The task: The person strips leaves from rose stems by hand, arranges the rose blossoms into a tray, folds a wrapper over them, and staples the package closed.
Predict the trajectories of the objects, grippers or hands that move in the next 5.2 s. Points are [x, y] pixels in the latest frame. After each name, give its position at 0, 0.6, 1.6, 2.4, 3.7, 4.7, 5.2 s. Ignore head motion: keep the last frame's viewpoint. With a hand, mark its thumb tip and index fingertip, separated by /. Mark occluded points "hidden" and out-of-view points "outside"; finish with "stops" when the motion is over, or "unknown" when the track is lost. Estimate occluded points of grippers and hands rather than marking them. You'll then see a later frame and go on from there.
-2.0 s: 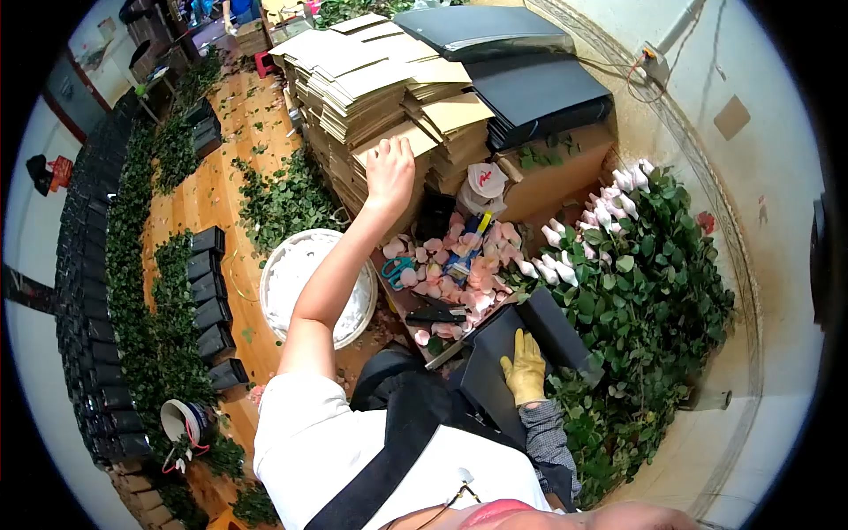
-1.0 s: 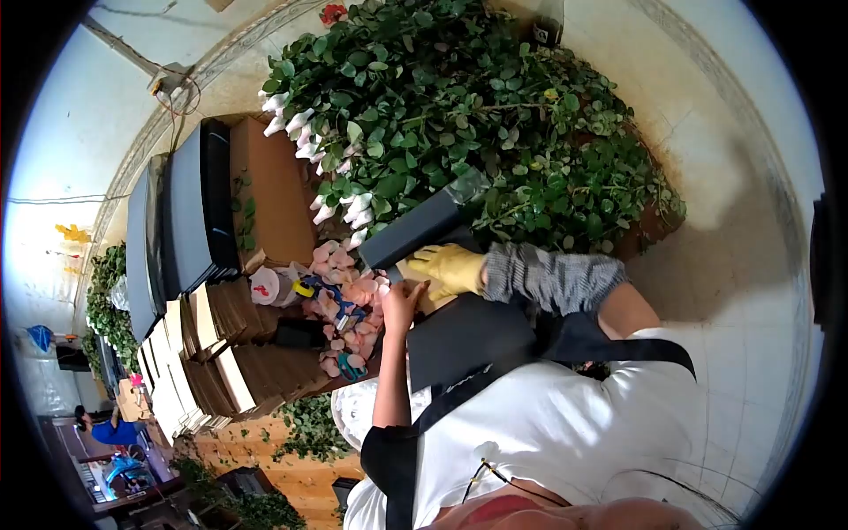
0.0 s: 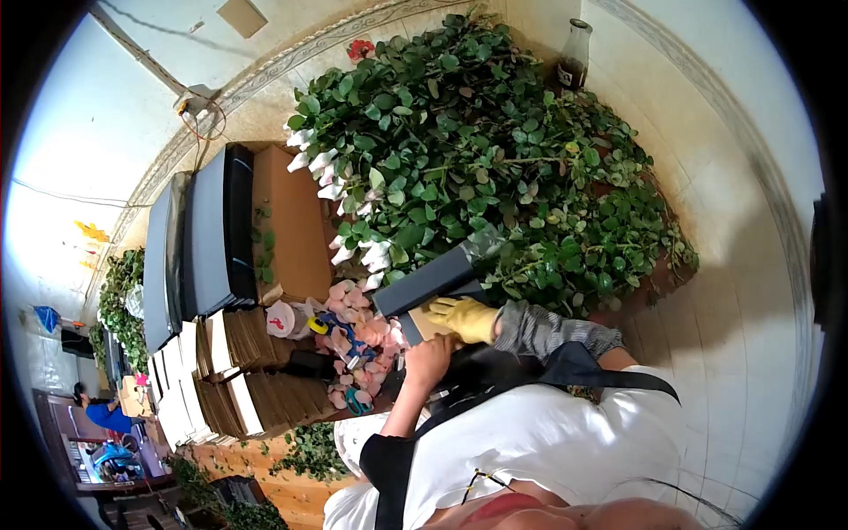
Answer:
black corrugated wrapper: [435, 305] [448, 311] stops
bunch of leafy roses: hidden [442, 143] [470, 138] [450, 132] [408, 110] [423, 165] [404, 156]
left hand: [449, 339]/[437, 350] [464, 371]/[452, 344] [469, 369]/[449, 340] [462, 370]/[450, 342] [458, 367]/[449, 345] [466, 365]/[452, 343] [466, 364]/[449, 340]
right hand: [447, 335]/[429, 316] [451, 165]/[445, 152] [471, 125]/[462, 111] [447, 137]/[451, 126] [402, 113]/[400, 116] [404, 153]/[392, 124] [407, 148]/[402, 143]

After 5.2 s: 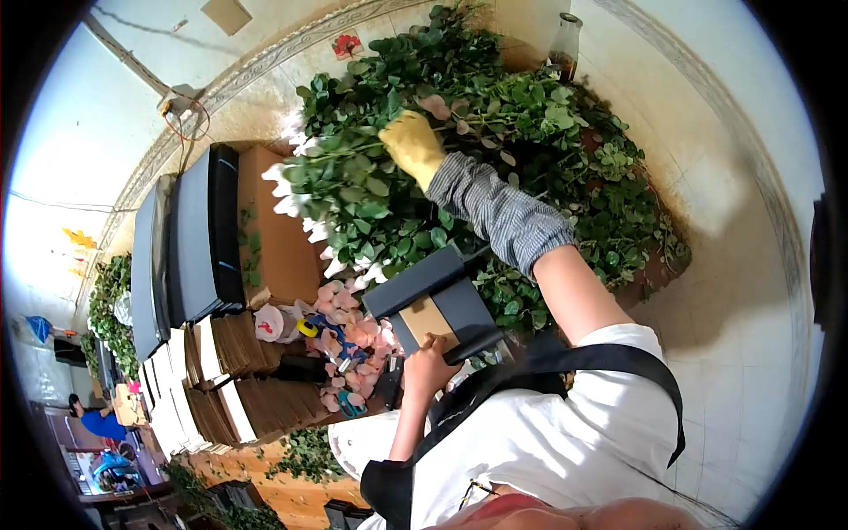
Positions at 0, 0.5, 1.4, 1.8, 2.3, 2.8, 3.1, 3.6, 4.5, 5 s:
pink rose with leafy stem: hidden hidden [364, 147] [432, 116] [526, 297] [510, 302] [512, 309] [510, 322] hidden hidden
pair of pink roses with leafy stems: hidden hidden hidden hidden hidden [417, 175] [392, 159] [490, 244] [516, 302] [507, 294]
white foam net sleeve: hidden hidden [265, 207] [344, 275] [426, 338] [422, 337] [430, 347] [428, 342] [431, 350] [433, 355]
left hand: [459, 364]/[441, 340] [461, 363]/[440, 341] [459, 362]/[441, 340] [463, 363]/[443, 338] [421, 338]/[427, 331] [413, 325]/[421, 327] [440, 353]/[432, 335] [434, 343]/[430, 332] [433, 338]/[426, 325] [433, 341]/[421, 317]
right hand: [394, 144]/[389, 139] [409, 137]/[403, 122] [352, 119]/[342, 117] [456, 89]/[452, 72] [544, 292]/[533, 288] [426, 174]/[416, 157] [413, 147]/[394, 140] [524, 207]/[502, 204] [538, 277]/[528, 265] [538, 274]/[530, 250]

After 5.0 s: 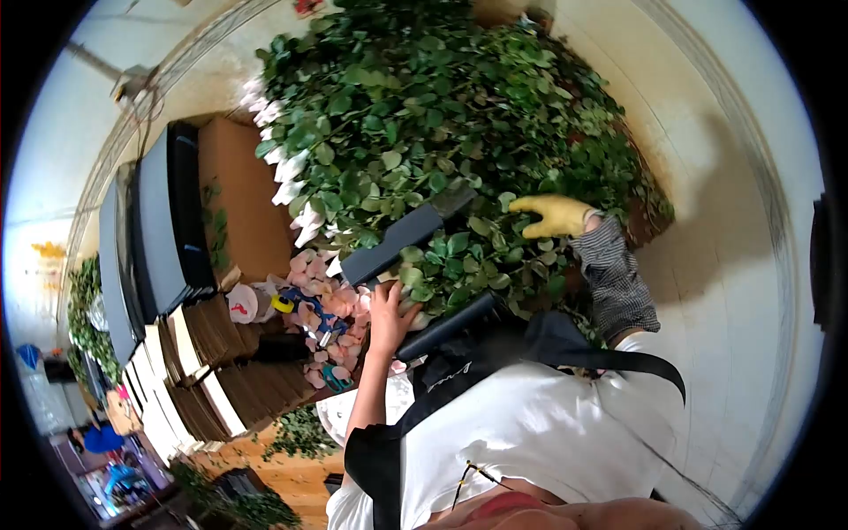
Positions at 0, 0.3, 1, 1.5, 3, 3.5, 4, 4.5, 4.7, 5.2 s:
pink rose with leafy stem: hidden hidden hidden hidden hidden hidden hidden hidden [505, 263] [469, 295]
pair of pink roses with leafy stems: [490, 252] [480, 256] [480, 268] [481, 260] [492, 262] [489, 260] [486, 250] [471, 256] stops
pink rose with leafy stem: hidden [398, 121] [478, 202] [480, 237] [481, 238] [470, 240] [459, 240] [444, 244] [437, 246] [421, 251]
pink rose with leafy stem: hidden hidden hidden hidden [381, 57] [397, 77] [426, 90] [486, 227] [449, 234] [449, 234]
white foam net sleeve: hidden hidden hidden hidden hidden hidden [295, 145] [384, 277] stops
left hand: [416, 306]/[401, 281] [419, 307]/[398, 282] [418, 307]/[397, 280] [414, 306]/[398, 281] [418, 307]/[397, 280] [419, 306]/[399, 281] [419, 305]/[396, 280] [418, 304]/[397, 284] [405, 308]/[387, 290] [415, 325]/[404, 332]
right hand: [523, 230]/[514, 205] [394, 102]/[380, 84] [521, 183]/[491, 179] [508, 230]/[493, 218] [383, 40]/[373, 47] [416, 73]/[403, 65] [531, 93]/[510, 73] [532, 215]/[515, 202] [526, 222]/[512, 199] [440, 311]/[441, 300]

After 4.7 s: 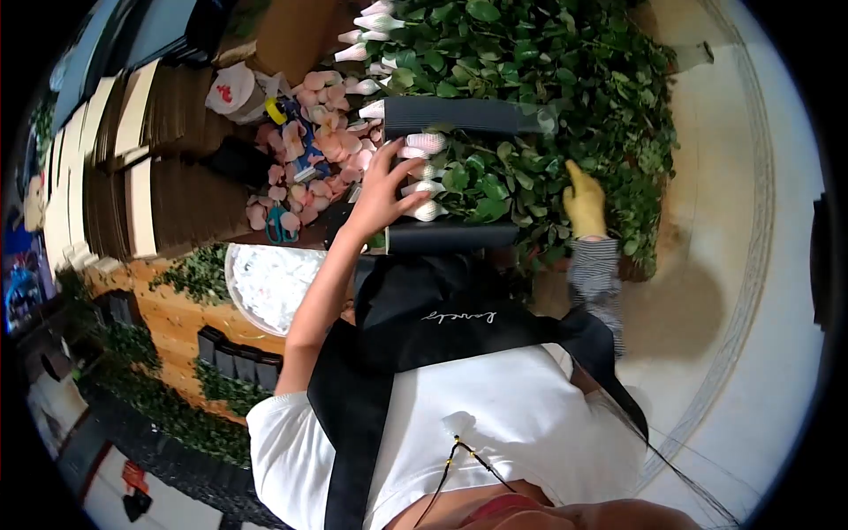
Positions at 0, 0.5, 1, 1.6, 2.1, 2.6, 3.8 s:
pink rose with leafy stem: [523, 209] [480, 216] [484, 211] [474, 207] stops
pair of pink roses with leafy stems: [517, 183] [517, 183] [517, 183] [493, 179] stops
white foam net sleeve: [424, 211] [426, 205] [345, 189] hidden hidden hidden hidden
white foam net sleeve: [424, 189] [424, 189] [424, 189] [381, 168] hidden hidden hidden
white foam net sleeve: [423, 170] [423, 170] [423, 170] [423, 170] [428, 164] [427, 165] [387, 169]
left hand: [425, 190]/[419, 160] [421, 213]/[401, 214] [329, 197]/[322, 207] [345, 170]/[359, 177] [423, 160]/[407, 155] [326, 165]/[331, 174] [366, 175]/[365, 182]
right hand: [566, 190]/[569, 163] [452, 213]/[456, 203] [454, 209]/[453, 201] [460, 190]/[462, 188] [450, 174]/[467, 167] [461, 174]/[465, 176] [452, 172]/[463, 174]

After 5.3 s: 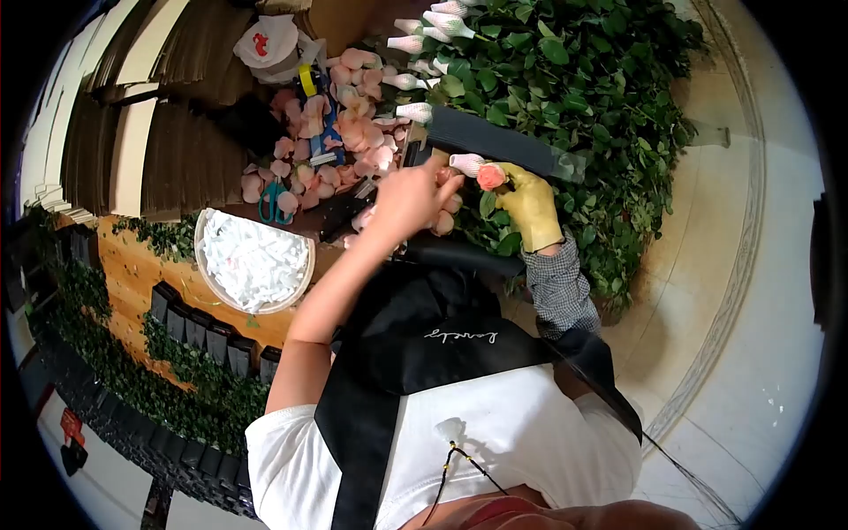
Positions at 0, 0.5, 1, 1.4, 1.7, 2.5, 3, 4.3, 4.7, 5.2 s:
pink rose with leafy stem: [490, 235] [490, 235] [490, 235] [469, 231] [475, 233] stops
pair of pink roses with leafy stems: [501, 212] [501, 212] [501, 212] [501, 212] [491, 206] [496, 208] [495, 208] [489, 203] [488, 201] hidden
pink rose with leafy stem: [530, 192] [522, 187] [513, 184] stops
white foam net sleeve: [464, 164] [369, 198] hidden hidden hidden hidden hidden hidden hidden hidden
left hand: [456, 179]/[437, 175] [339, 187]/[338, 207] [299, 244]/[303, 233] [419, 193]/[418, 197] [406, 201]/[418, 191] [427, 205]/[427, 191] [439, 211]/[440, 197] [381, 183]/[367, 186] [420, 185]/[418, 179] [449, 219]/[443, 211]
right hand: [490, 184]/[491, 165] [491, 183]/[493, 164] [473, 213]/[476, 197] [450, 218]/[448, 198] [459, 226]/[451, 200] [461, 217]/[458, 206] [464, 219]/[462, 206] [452, 213]/[455, 200] [454, 214]/[456, 201] [463, 217]/[472, 200]

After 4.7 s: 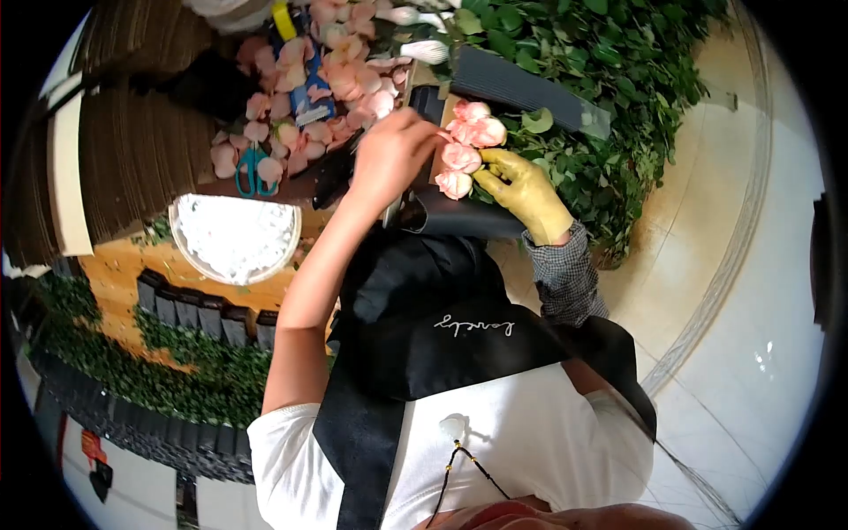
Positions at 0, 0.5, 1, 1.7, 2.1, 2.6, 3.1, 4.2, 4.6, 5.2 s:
black corrugated wrapper: [480, 148] [480, 148] [480, 148] [480, 148] [480, 148] [480, 148] [481, 181] [495, 168] [475, 158] [499, 156]
brown cardboard strip: hidden hidden hidden hidden hidden hidden hidden [62, 143] [466, 148] [485, 154]
pair of pink roses with leafy stems: [510, 156] hidden hidden [518, 187] [518, 187] hidden hidden hidden hidden hidden
left hand: [436, 141]/[433, 133] [473, 180]/[465, 171] [470, 188]/[467, 168] [470, 134]/[450, 105] [464, 139]/[449, 107] [459, 134]/[445, 110] [443, 130]/[427, 110] [74, 173]/[52, 166] [466, 138]/[450, 139] [477, 237]/[478, 187]
right hand: [477, 174]/[477, 156] [487, 176]/[495, 156] [512, 158]/[517, 139] [489, 155]/[488, 128] [506, 136]/[503, 114] [479, 129]/[477, 113] [521, 265]/[512, 252] [492, 171]/[498, 119] [492, 162]/[489, 132] [485, 179]/[492, 135]

